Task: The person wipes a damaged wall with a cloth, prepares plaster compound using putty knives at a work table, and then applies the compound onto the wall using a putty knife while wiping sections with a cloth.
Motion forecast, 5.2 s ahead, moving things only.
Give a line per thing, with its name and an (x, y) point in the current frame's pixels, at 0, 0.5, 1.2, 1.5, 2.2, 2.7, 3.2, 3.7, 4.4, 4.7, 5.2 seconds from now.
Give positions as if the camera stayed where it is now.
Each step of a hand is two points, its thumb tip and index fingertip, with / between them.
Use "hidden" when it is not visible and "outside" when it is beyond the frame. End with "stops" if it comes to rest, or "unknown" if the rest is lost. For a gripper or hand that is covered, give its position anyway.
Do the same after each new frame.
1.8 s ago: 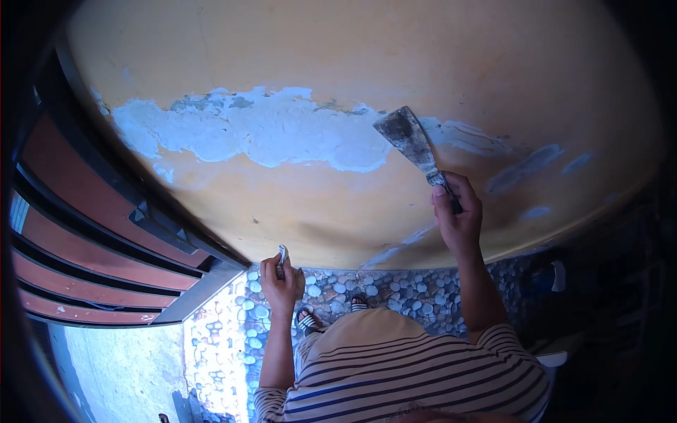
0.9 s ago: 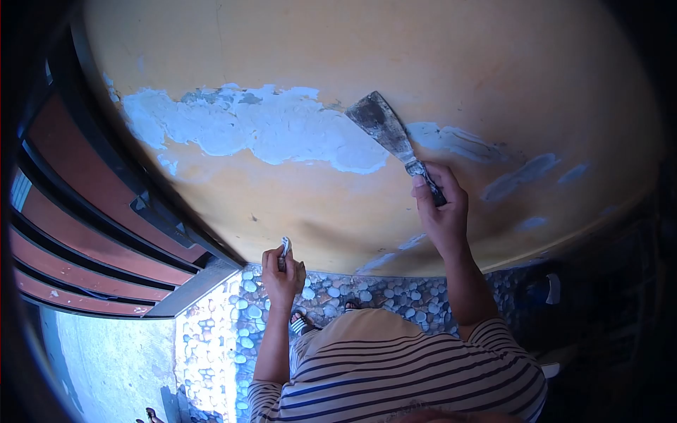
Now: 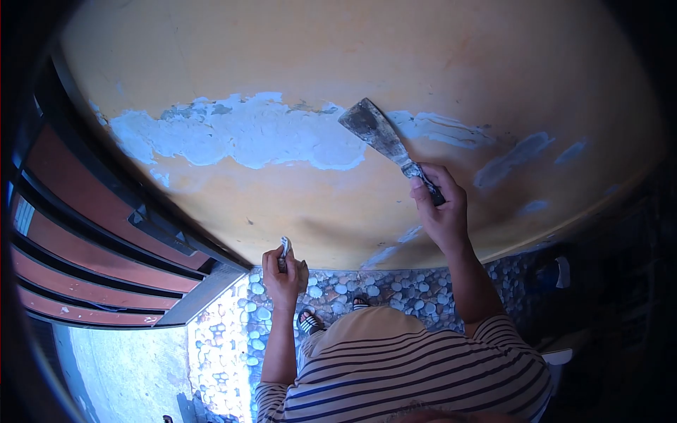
metal putty knife with dark handle: (389, 145) (405, 162) (412, 219) (431, 214) (479, 188) (504, 171) (504, 163) (498, 159) (491, 164) (468, 151) (462, 151)
crumpled gray cloth: (286, 252) (293, 235) (350, 123) (342, 110) (377, 209) (331, 246) (339, 243) (336, 245) (323, 250) (331, 245) (324, 248)
left hand: (288, 256)/(283, 249) (298, 240)/(291, 232) (353, 136)/(349, 120) (350, 131)/(351, 116) (374, 222)/(377, 207) (332, 253)/(328, 245) (340, 250)/(336, 242) (337, 253)/(334, 243) (325, 258)/(320, 250) (332, 253)/(326, 244) unknown
right hand: (413, 181)/(415, 168) (424, 189)/(424, 179) (430, 243)/(429, 232) (444, 239)/(442, 231) (491, 216)/(491, 204) (524, 195)/(524, 185) (525, 187)/(524, 177) (520, 183)/(519, 173) (512, 188)/(512, 179) (495, 177)/(495, 167) (489, 181)/(489, 173)

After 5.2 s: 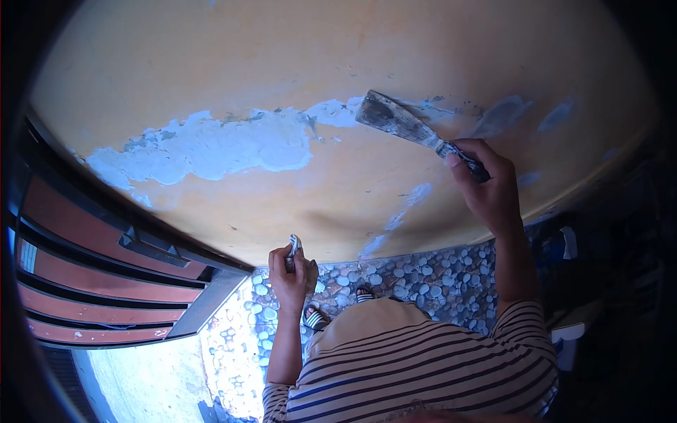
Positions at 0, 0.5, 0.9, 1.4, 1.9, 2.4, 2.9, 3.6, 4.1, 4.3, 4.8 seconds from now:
metal putty knife with dark handle: (415, 131) (411, 132) (395, 134) (392, 133) (367, 132) (360, 149) (432, 205) (460, 195) (476, 192) (454, 193) (427, 191)
crumpled gray cloth: (297, 247) (291, 250) (289, 250) (288, 251) (292, 247) (288, 237) (342, 105) (402, 105) (424, 163) (376, 201) (298, 254)
right hand: (449, 161)/(450, 151) (447, 159)/(449, 149) (433, 159)/(434, 148) (428, 158)/(430, 145) (404, 155)/(407, 143) (398, 173)/(401, 160) (452, 228)/(452, 217) (475, 218)/(473, 208) (484, 214)/(478, 202) (462, 221)/(454, 211) (425, 216)/(419, 212)

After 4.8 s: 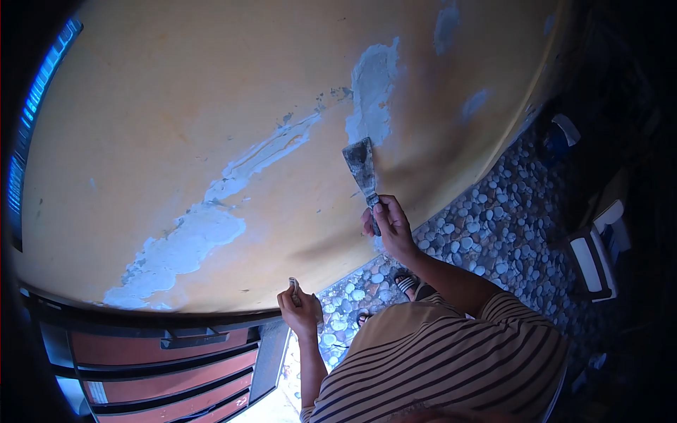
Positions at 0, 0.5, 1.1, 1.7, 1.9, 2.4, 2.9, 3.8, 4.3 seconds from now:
metal putty knife with dark handle: (366, 182) (364, 165) (363, 144) (382, 125) (382, 124) (382, 125) (379, 118) stops
crumpled gray cloth: (295, 290) (297, 298) (310, 295) (311, 292) (313, 289) (312, 287) (314, 285) stops
left hand: (299, 290)/(294, 288) (301, 299)/(295, 297) (314, 295)/(308, 294) (316, 292)/(310, 292) (316, 287)/(310, 287) (316, 287)/(311, 286) (318, 285)/(313, 284) stops
right hand: (376, 207)/(370, 204) (373, 189)/(370, 191) (377, 167)/(373, 168) (400, 148)/(399, 151) (400, 145)/(399, 149) (400, 147)/(399, 151) (400, 140)/(399, 145) (396, 138)/(393, 145) (396, 141)/(392, 147)

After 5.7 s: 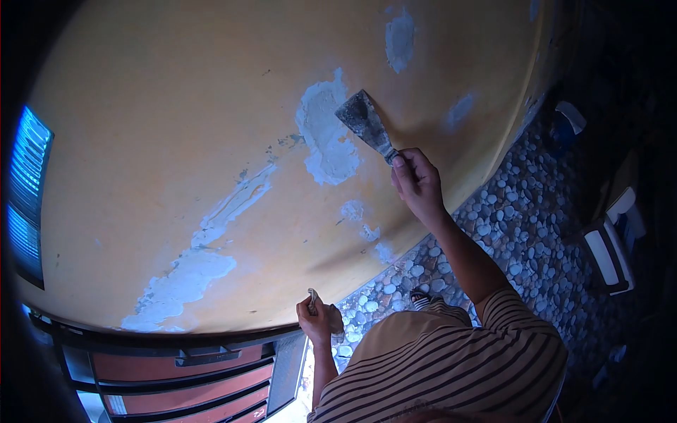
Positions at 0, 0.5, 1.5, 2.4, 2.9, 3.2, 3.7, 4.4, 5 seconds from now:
metal putty knife with dark handle: (379, 140) (374, 122) (382, 153) (342, 207) (374, 189) (374, 187) (367, 166) (374, 161) (421, 118)
crumpled gray cloth: (313, 299) (315, 300) (315, 308) (313, 315) (317, 310) stops
left hand: (317, 300)/(312, 299) (319, 301)/(314, 299) (319, 307)/(314, 307) (317, 314)/(312, 314) (320, 310)/(315, 309) stops
right hand: (395, 159)/(394, 165) (392, 143)/(392, 152) (398, 175)/(397, 179) (355, 228)/(356, 229) (385, 204)/(384, 216) (384, 202)/(384, 214) (381, 185)/(382, 199) (386, 182)/(385, 196) (431, 151)/(435, 129)

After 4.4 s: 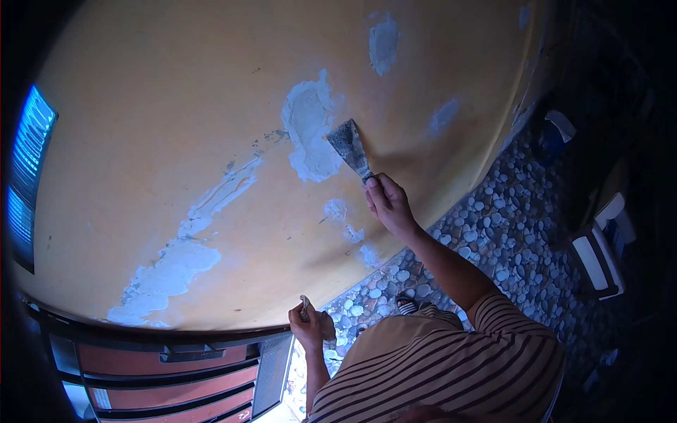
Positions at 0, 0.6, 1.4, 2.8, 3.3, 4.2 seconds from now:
metal putty knife with dark handle: (358, 161) (403, 120) (373, 164) (356, 176) (353, 186) (491, 270)
crumpled gray cloth: (306, 307) (304, 309) (309, 302) (308, 305) (318, 286) (323, 83)
left hand: (310, 308)/(304, 307) (308, 308)/(302, 308) (312, 302)/(306, 302) (311, 307)/(307, 307) (324, 287)/(316, 287) (319, 110)/(323, 83)
right hand: (369, 181)/(367, 195) (413, 151)/(417, 130) (389, 186)/(390, 167) (377, 183)/(372, 167) (378, 197)/(375, 179) (499, 290)/(501, 279)

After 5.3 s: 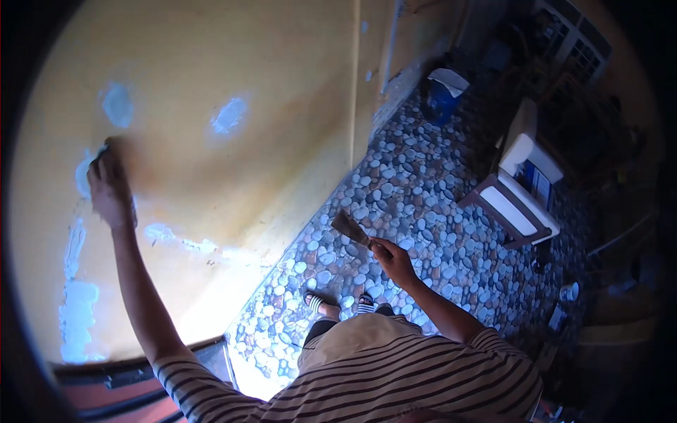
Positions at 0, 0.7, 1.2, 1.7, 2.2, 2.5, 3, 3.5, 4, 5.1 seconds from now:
metal putty knife with dark handle: (357, 234) (266, 209) (304, 225) (306, 270) (251, 271) (223, 254) (193, 213) (146, 209) (140, 201) (139, 199)
crumpled gray cloth: (105, 151) (120, 184) (211, 253) (203, 312) (200, 308) (200, 308) (204, 341) (200, 342) (205, 363) (205, 354)
left hand: (115, 162)/(107, 149) (129, 195)/(123, 188) (204, 238)/(200, 233) (193, 302)/(190, 298) (197, 300)/(195, 296) (200, 310)/(197, 304) (203, 342)/(200, 341) (199, 342)/(195, 340) (205, 363)/(202, 363) (202, 351)/(198, 350)
right hand: (373, 249)/(372, 238) (287, 221)/(284, 213) (314, 249)/(316, 239) (310, 283)/(307, 282) (258, 287)/(255, 289) (225, 280)/(225, 273) (198, 242)/(201, 219) (158, 237)/(152, 216) (152, 227)/(143, 208) (153, 223)/(141, 204)

